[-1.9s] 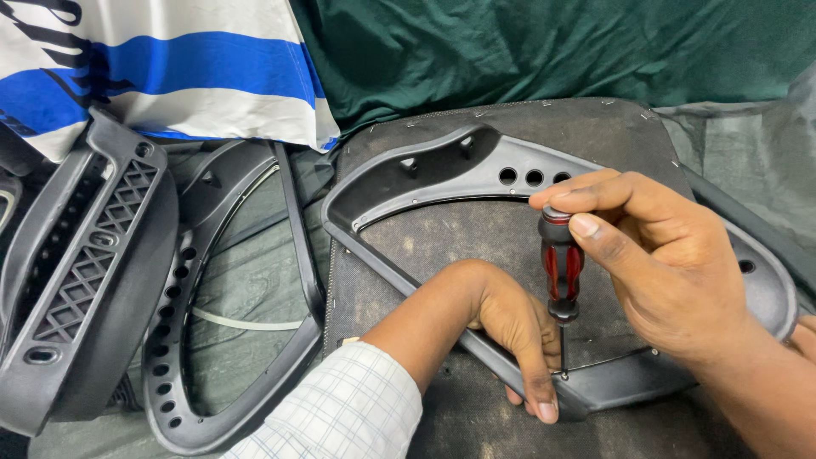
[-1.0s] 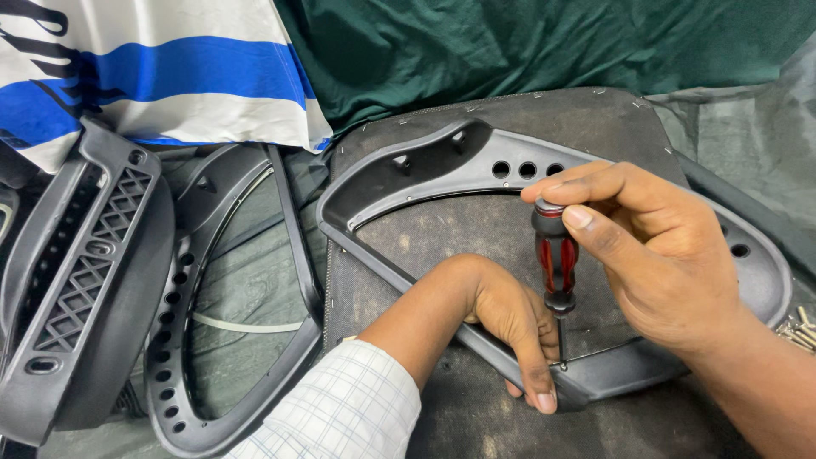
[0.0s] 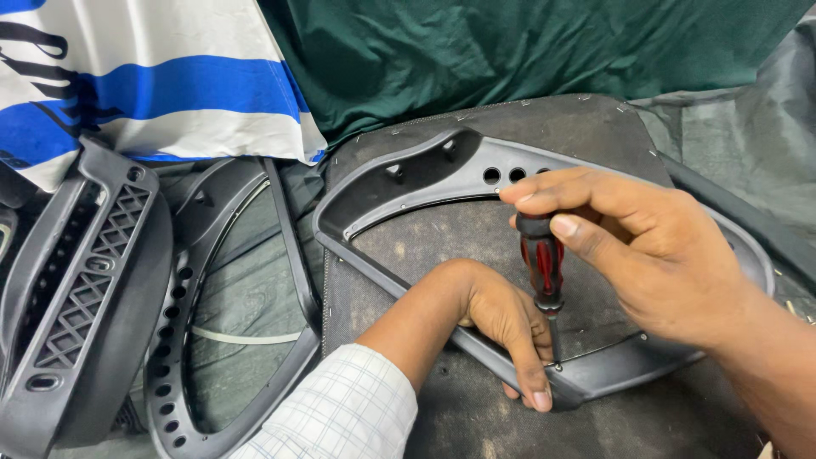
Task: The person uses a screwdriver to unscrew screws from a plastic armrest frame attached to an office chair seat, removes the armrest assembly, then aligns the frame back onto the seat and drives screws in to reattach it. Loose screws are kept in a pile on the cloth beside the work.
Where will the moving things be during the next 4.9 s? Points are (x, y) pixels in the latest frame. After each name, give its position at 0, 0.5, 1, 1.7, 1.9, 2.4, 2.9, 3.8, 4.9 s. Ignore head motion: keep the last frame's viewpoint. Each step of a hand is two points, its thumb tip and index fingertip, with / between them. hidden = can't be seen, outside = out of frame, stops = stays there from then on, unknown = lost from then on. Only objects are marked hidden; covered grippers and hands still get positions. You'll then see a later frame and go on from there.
red and black screwdriver: (544, 272) (559, 278) (559, 286) (611, 286) (623, 269) (632, 261) (638, 259) (638, 296) (607, 347)
black plastic armrest frame: (507, 185) (519, 187) (518, 187) (541, 185) (541, 187) (539, 188) (541, 189) (537, 209) (536, 214)
left hand: (541, 403)/(531, 401) (541, 397)/(533, 396) (543, 398)/(536, 396) (563, 360)/(550, 379) (555, 364)/(543, 378) (557, 370)/(541, 382) (554, 368)/(541, 380) (566, 404)/(526, 388) (572, 390)/(525, 385)
right hand: (559, 229)/(530, 212) (554, 248)/(544, 211) (559, 244)/(538, 213) (622, 230)/(616, 198) (639, 205)/(640, 175) (652, 200)/(658, 165) (663, 193)/(667, 163) (649, 228)/(647, 208) (571, 275)/(566, 268)

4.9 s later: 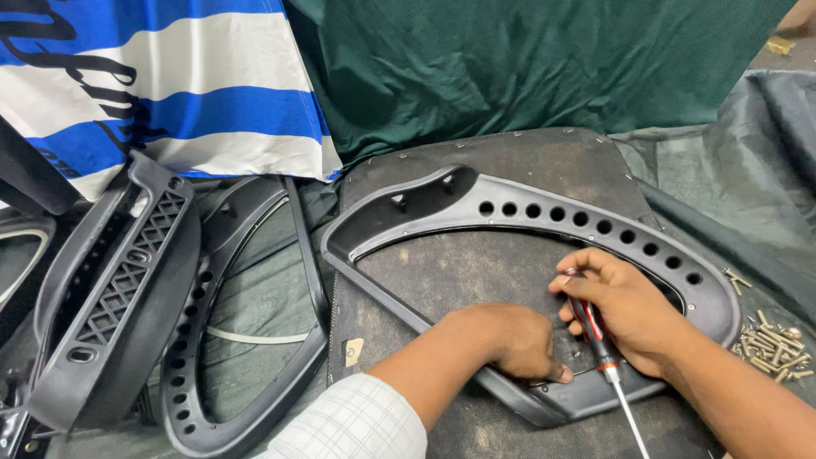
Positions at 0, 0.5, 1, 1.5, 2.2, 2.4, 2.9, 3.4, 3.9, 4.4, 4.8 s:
red and black screwdriver: (599, 344) (614, 373) (620, 379) (625, 385) (638, 371) (679, 367) (786, 373) (726, 368) (673, 336) (668, 321) (669, 292)
left hand: (567, 384)/(524, 381) (539, 380)/(535, 369) (544, 374)/(550, 362) (543, 378)/(539, 366) (575, 285)/(575, 300) (614, 281)/(620, 304) (671, 376)/(656, 345) (566, 376)/(568, 374) (619, 426)/(590, 388) (610, 399)/(604, 386) (597, 383)/(595, 382)
right hand: (564, 278)/(560, 273) (537, 299)/(541, 303) (536, 302)/(542, 307) (538, 305)/(546, 315) (585, 297)/(578, 294) (643, 284)/(635, 283) (783, 256)/(770, 281) (682, 268)/(687, 280) (677, 257)/(679, 260) (683, 286)/(684, 234) (692, 253)/(703, 214)

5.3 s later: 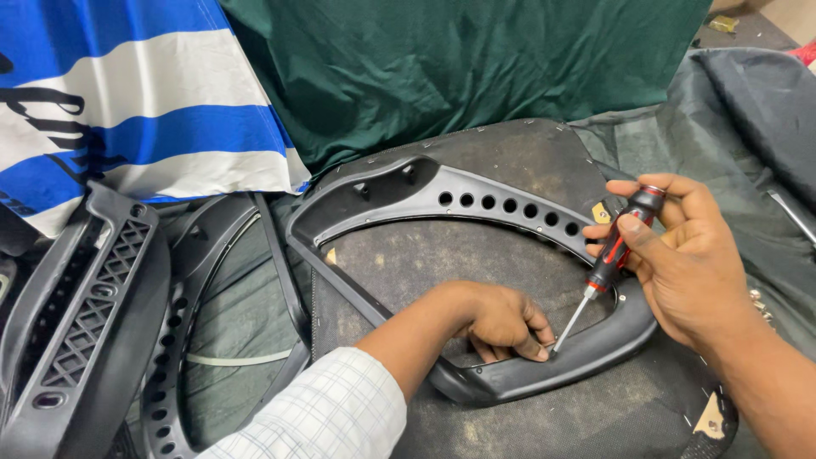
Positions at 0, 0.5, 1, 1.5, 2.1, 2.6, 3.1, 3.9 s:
red and black screwdriver: (609, 259) (603, 260) (598, 265) (606, 266) (578, 261) (575, 269) (573, 272) (565, 265)
right hand: (629, 220)/(642, 183) (601, 244)/(646, 187) (597, 244)/(633, 187) (606, 246)/(642, 183) (557, 268)/(574, 203) (576, 229)/(584, 196) (569, 233)/(573, 212) (550, 251)/(558, 187)

